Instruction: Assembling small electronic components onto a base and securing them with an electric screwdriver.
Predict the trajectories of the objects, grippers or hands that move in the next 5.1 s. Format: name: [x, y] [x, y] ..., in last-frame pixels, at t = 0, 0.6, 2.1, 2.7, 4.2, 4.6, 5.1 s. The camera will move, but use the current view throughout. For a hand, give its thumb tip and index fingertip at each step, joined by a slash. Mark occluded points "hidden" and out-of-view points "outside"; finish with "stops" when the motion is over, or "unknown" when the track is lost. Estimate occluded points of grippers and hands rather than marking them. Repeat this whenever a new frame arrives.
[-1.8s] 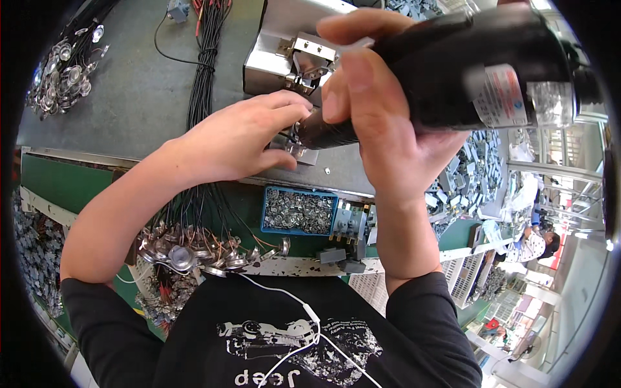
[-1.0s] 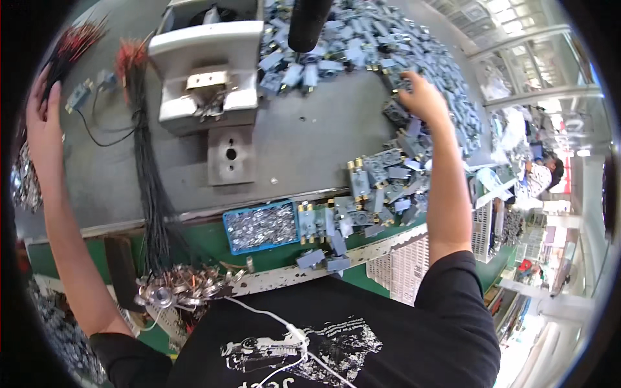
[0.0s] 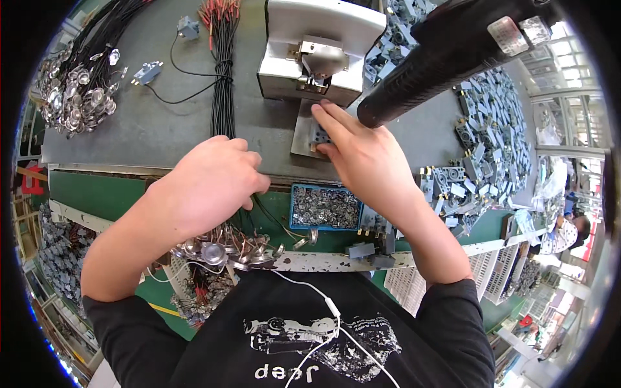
black electric screwdriver: [451, 56] [451, 56] [451, 56] [451, 56] [367, 3] [350, 3] [428, 22]
metal disc capsule on black wire: hidden [299, 187] [351, 169] [316, 192] [322, 131] [326, 131] [319, 133]
left hand: [247, 198]/[246, 192] [276, 187]/[279, 175] [289, 156]/[313, 155] [293, 206]/[306, 189] [318, 142]/[309, 128] [319, 144]/[312, 130] [315, 145]/[307, 127]
right hand: [326, 147]/[314, 108] [316, 244]/[304, 199] [348, 184]/[339, 144] [333, 198]/[324, 160] outside outside outside

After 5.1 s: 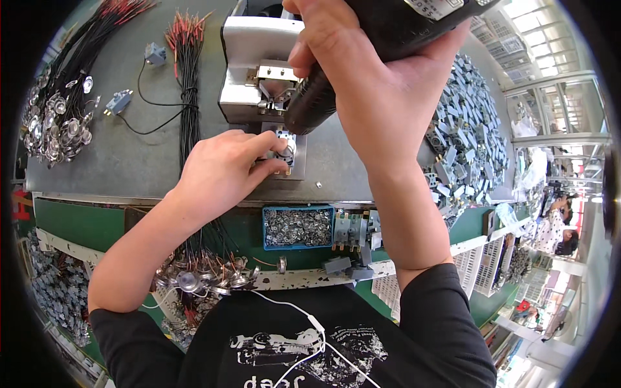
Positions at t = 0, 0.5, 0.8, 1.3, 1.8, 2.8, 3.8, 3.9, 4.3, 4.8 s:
black electric screwdriver: [383, 34] [343, 32] [329, 39] [318, 87] [401, 24] [433, 100] [436, 106] [435, 107] [437, 113] [418, 76]
left hand: [280, 167]/[271, 151] [278, 168]/[269, 151] [276, 169]/[269, 152] [274, 165]/[277, 145] [283, 232]/[286, 229] [281, 168]/[274, 160] [283, 167]/[281, 142] [283, 168]/[282, 142] [284, 168]/[282, 141] [283, 168]/[285, 137]
right hand: [283, 23]/outside [265, 19]/outside [242, 38]/outside [273, 5]/outside outside [376, 62]/[423, 8] [387, 76]/[447, 24] [386, 78]/[444, 26] [379, 85]/[398, 63] [335, 50]/outside

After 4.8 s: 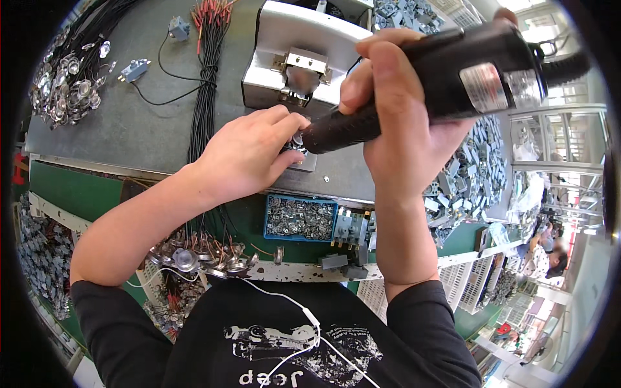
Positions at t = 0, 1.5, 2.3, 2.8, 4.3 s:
black electric screwdriver: [437, 85] [367, 40] stops
blue-grey plastic switch housing: [296, 145] hidden [150, 50] stops
blue-grey plastic switch housing: hidden [398, 96] [301, 144] [298, 144] [302, 135]
metal disc capsule on black wire: hidden hidden [136, 177] [299, 206] [342, 139]
left hand: [293, 158]/[300, 127] [162, 56]/[165, 31] [175, 156]/[180, 155] [241, 190]/[248, 176] [282, 154]/[286, 143]
right hand: [380, 44]/[433, 3] [398, 106]/[400, 88] [318, 153]/[297, 137] [305, 159]/[297, 132] [326, 150]/[344, 116]

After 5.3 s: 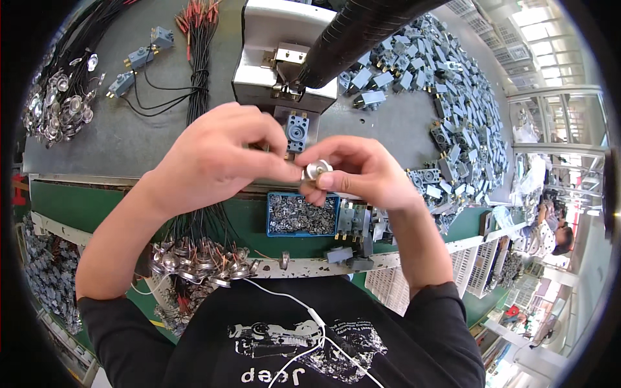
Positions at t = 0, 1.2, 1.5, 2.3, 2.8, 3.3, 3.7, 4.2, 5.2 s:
black electric screwdriver: [357, 29] [427, 48] outside [418, 35] [384, 31] hidden hidden hidden [397, 30]
metal disc capsule on black wire: [317, 172] [293, 135] [294, 137] [302, 137] [297, 138] [300, 135] [297, 143] [297, 136] [297, 138]
left hand: [267, 171]/[287, 171] [288, 150]/[283, 137] [289, 151]/[280, 137] [293, 152]/[287, 134] [290, 151]/[284, 135] [295, 153]/[287, 134] [297, 142]/[281, 135] [292, 152]/[286, 135] [291, 150]/[284, 135]

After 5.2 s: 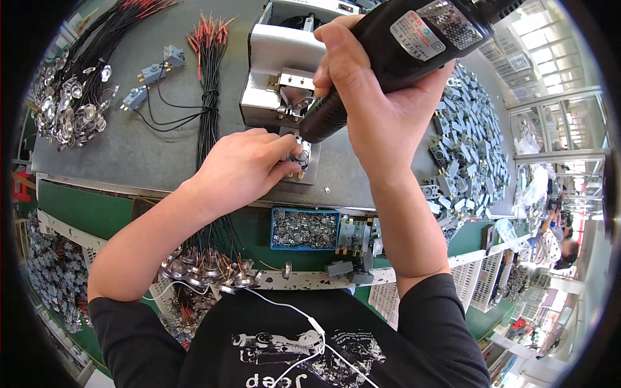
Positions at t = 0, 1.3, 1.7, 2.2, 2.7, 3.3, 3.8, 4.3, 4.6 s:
black electric screwdriver: [393, 53] [408, 92] [375, 42] [419, 31] [348, 18] [447, 92] [424, 87] [415, 82] [422, 93]
left hand: [295, 169]/[289, 154] [288, 235]/[289, 232] [301, 243]/[305, 239] [296, 234]/[304, 230] [290, 208]/[296, 202] [295, 169]/[288, 156] [295, 169]/[294, 147] stops
right hand: [311, 44]/outside [359, 56]/[433, 20] outside outside outside [336, 72]/[379, 42] [323, 80]/[352, 52] [326, 82]/[324, 66] [384, 93]/[360, 77]

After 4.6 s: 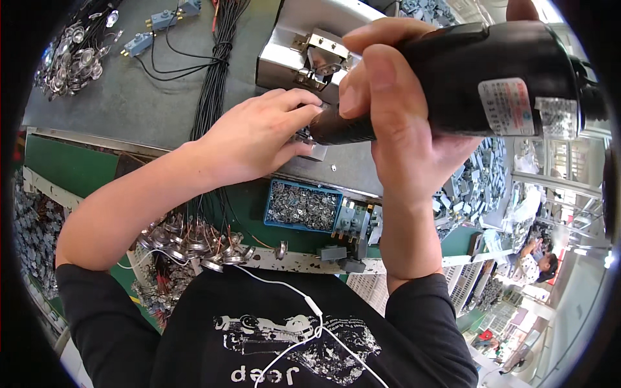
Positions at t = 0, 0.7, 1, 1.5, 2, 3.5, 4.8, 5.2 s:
black electric screwdriver: [456, 85] [447, 34] [447, 34] [447, 34] [447, 34] [447, 34] [447, 34] [488, 83]
blue-grey plastic switch housing: [306, 136] [166, 16] stops
blue-grey plastic switch housing: hidden [381, 102] [403, 113] [332, 115] [317, 125] [328, 142] [296, 127] [268, 100]
metal disc capsule on black wire: [281, 250] [281, 250] [281, 250] [309, 236] [326, 235] [328, 225] [296, 255] [296, 255]
left hand: [304, 144]/[310, 115] outside [174, 92]/[186, 69] [241, 215]/[244, 205] [254, 210]/[267, 205] [258, 210]/[269, 203] [282, 133]/[287, 106] [260, 60]/[299, 73]
right hand: [457, 68]/[423, 47] [393, 113]/[387, 92] [392, 124]/[408, 103] [318, 136]/[332, 87] [330, 138]/[316, 115] [354, 157]/[358, 80] [394, 110]/[458, 90] unknown

